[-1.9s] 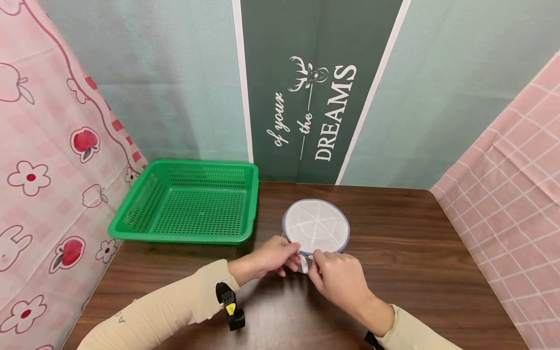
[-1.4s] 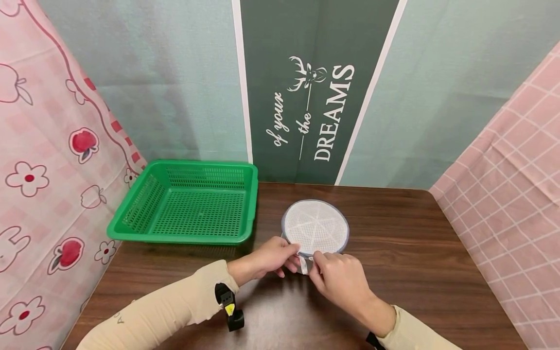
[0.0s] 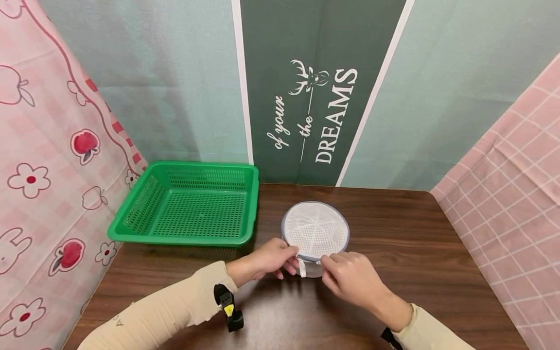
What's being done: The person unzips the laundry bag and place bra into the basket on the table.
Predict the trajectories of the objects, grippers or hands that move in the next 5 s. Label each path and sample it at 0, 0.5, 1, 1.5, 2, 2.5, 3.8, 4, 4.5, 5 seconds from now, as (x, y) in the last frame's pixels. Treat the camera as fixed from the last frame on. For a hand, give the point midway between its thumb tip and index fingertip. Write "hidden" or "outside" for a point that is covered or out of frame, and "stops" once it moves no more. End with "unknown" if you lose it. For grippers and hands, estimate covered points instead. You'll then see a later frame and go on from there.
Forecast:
left hand: (305, 260) (304, 260) (302, 258) (297, 257) (300, 251) (316, 266) (305, 263) (304, 264) stops
right hand: (336, 273) (338, 273) (342, 272) (346, 268) (345, 270) (343, 273) (342, 273) (343, 273) (352, 270) (360, 266)

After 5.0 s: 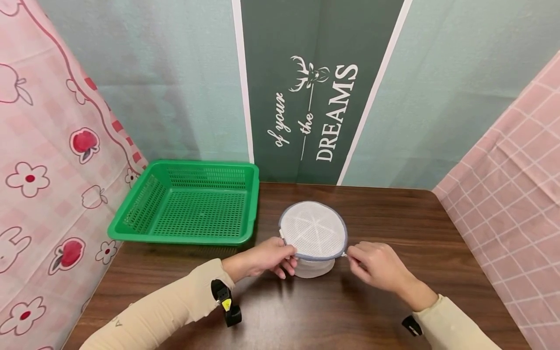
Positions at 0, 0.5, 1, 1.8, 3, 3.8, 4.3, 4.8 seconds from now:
left hand: (301, 262) (303, 250) (313, 265) (316, 269) (303, 267) (296, 264) (303, 253) (315, 267)
right hand: (362, 264) (358, 270) (348, 277) (337, 280) (345, 275) (353, 272) (350, 272) (347, 275)

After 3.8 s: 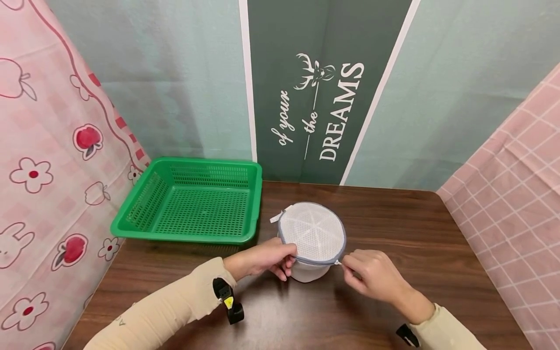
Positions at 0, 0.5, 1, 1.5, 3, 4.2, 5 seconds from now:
left hand: (299, 264) (305, 253) (317, 267) (323, 267) (307, 259) (322, 270) (319, 267)
right hand: (357, 273) (354, 274) (350, 276) (346, 280) (353, 276) (344, 272) (346, 272)

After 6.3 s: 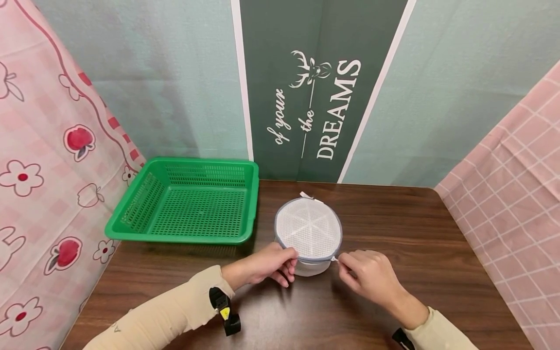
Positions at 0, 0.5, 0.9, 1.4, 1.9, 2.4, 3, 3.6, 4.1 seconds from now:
left hand: (303, 266) (307, 260) (312, 254) (317, 271) (316, 269) (312, 269) (308, 268) (312, 267) (318, 270)
right hand: (353, 269) (346, 275) (338, 277) (331, 278) (333, 277) (340, 274) (352, 267) (349, 269) (341, 276)

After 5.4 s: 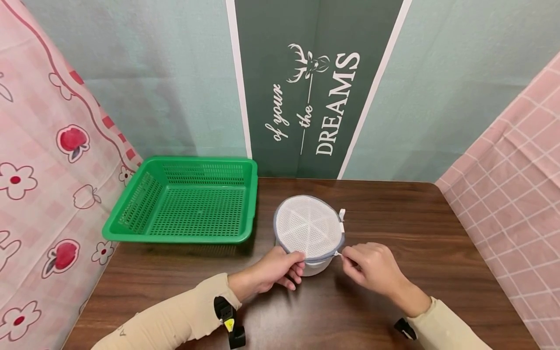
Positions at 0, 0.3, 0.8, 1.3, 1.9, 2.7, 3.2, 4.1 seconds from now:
left hand: (311, 266) (310, 266) (310, 267) (309, 266) (309, 267) (311, 272) (305, 280) (292, 249)
right hand: (356, 263) (358, 260) (364, 254) (364, 249) (365, 249) (362, 251) (363, 253) (343, 256)

